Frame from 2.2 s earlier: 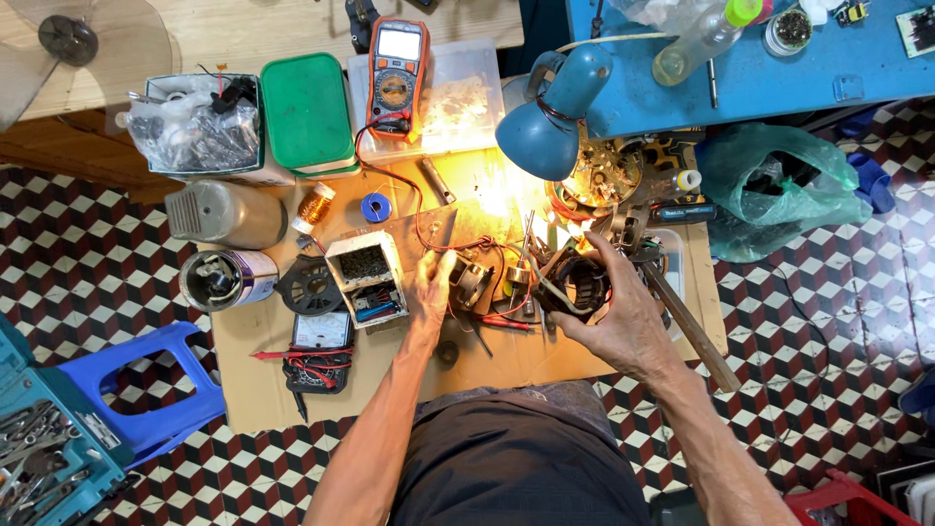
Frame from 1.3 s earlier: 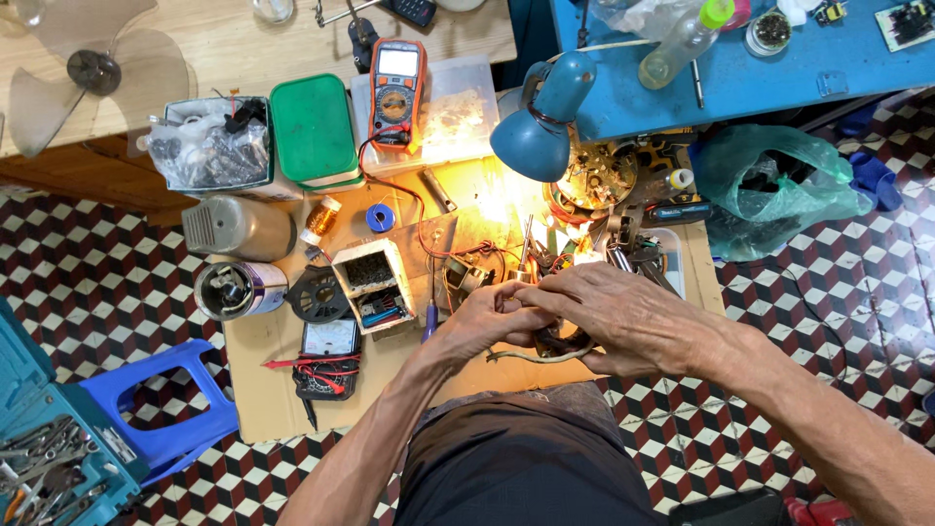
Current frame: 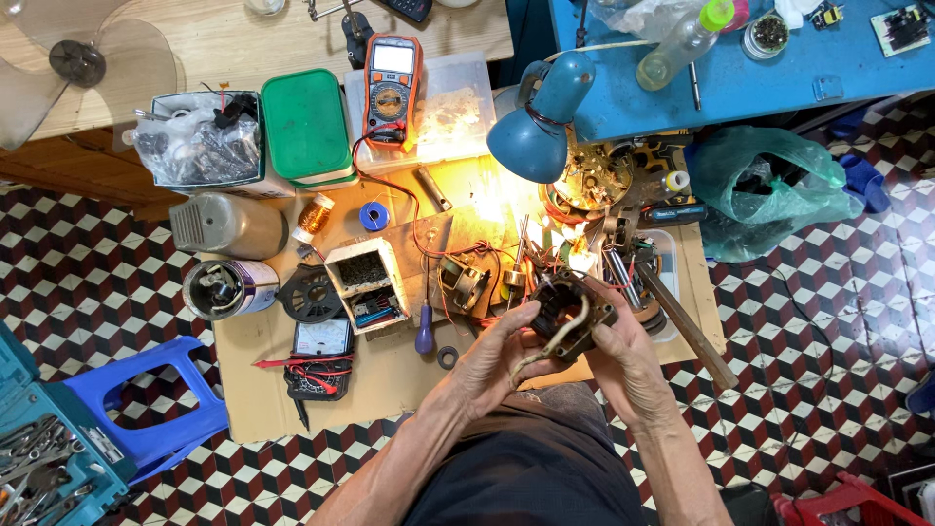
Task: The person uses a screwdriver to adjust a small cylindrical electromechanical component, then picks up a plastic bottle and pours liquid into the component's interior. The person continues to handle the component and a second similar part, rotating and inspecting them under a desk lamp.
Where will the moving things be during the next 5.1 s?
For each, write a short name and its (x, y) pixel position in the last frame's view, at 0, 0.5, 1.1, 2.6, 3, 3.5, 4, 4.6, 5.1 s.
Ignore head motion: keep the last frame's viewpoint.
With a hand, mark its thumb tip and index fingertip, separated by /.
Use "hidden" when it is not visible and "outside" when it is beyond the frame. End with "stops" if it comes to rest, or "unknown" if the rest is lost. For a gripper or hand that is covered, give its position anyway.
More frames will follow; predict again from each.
square motor stator with windings and wires: (568, 316) (562, 321) (607, 319) (632, 322) (607, 314) (617, 305) (589, 287) (556, 267) (522, 221)
round metal motor end cap: (462, 285) (462, 285) (462, 285) (448, 284) (443, 287) (461, 293) (467, 303) (465, 286) hidden
left hand: (529, 308)/(557, 306) (524, 309)/(556, 314) (500, 340)/(500, 351) (460, 303)/(433, 270) (455, 310)/(422, 271) (476, 318)/(439, 274) (473, 331)/(450, 284) (481, 322)/(441, 279) (466, 231)/(464, 218)
right hand: (597, 336)/(587, 282) (594, 327)/(562, 312) (619, 332)/(606, 307) (653, 329)/(644, 299) (625, 322)/(619, 289) (650, 336)/(625, 278) (603, 316)/(608, 256) (594, 249)/(514, 251) (556, 202)/(494, 219)

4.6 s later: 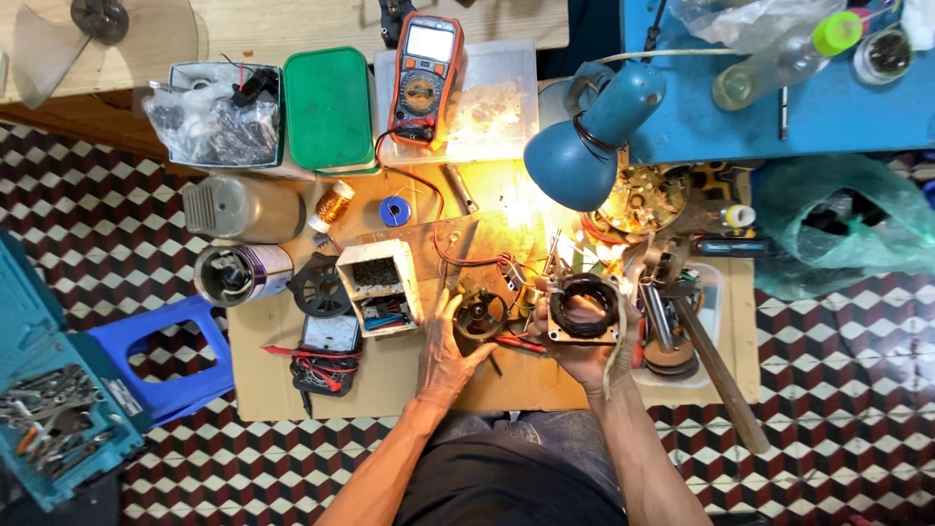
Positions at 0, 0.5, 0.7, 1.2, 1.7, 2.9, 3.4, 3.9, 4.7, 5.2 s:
square motor stator with windings and wires: (584, 310) (552, 245) (558, 232) (565, 246) (562, 259) (557, 268) (550, 277) (572, 330) (695, 398) (691, 407)
left hand: (494, 345)/(457, 295) (488, 257)/(488, 241) (512, 213)/(520, 199) (544, 228)/(542, 217) (552, 236)/(539, 228) (554, 246)/(537, 228) (536, 260)/(531, 244) (461, 309)/(475, 305) (482, 334)/(487, 311) (605, 313)/(598, 297)
right hand: (631, 298)/(539, 283) (594, 230)/(522, 237) (599, 223)/(525, 226) (592, 236)/(542, 241) (585, 244)/(539, 253) (589, 244)/(542, 250) (583, 247)/(548, 258) (592, 341)/(582, 295) (714, 424)/(717, 382) (707, 436)/(721, 399)

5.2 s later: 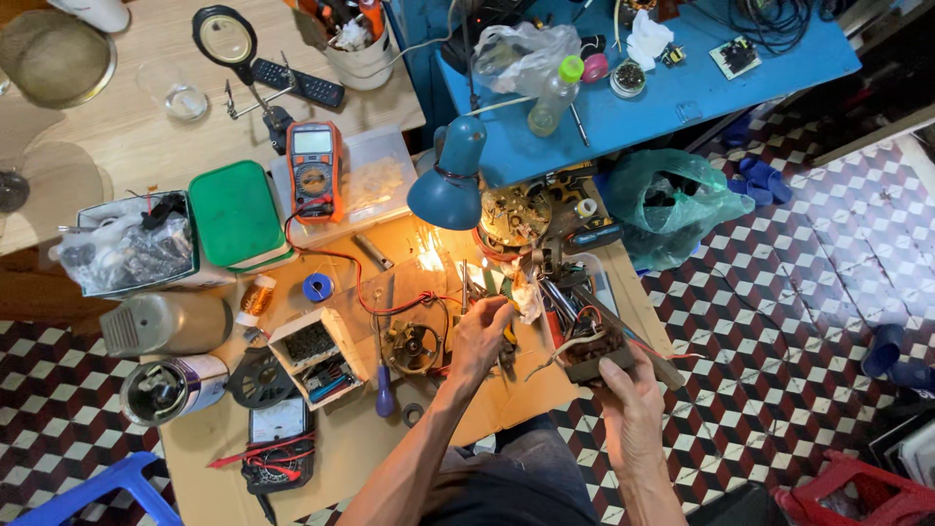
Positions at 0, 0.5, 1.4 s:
square motor stator with windings and wires: (595, 352) (661, 356) (684, 295)
left hand: (509, 304)/(504, 297) (577, 248)/(541, 246) (519, 259)/(535, 256)
right hand: (608, 366)/(616, 340) (675, 364)/(679, 344) (706, 300)/(692, 285)

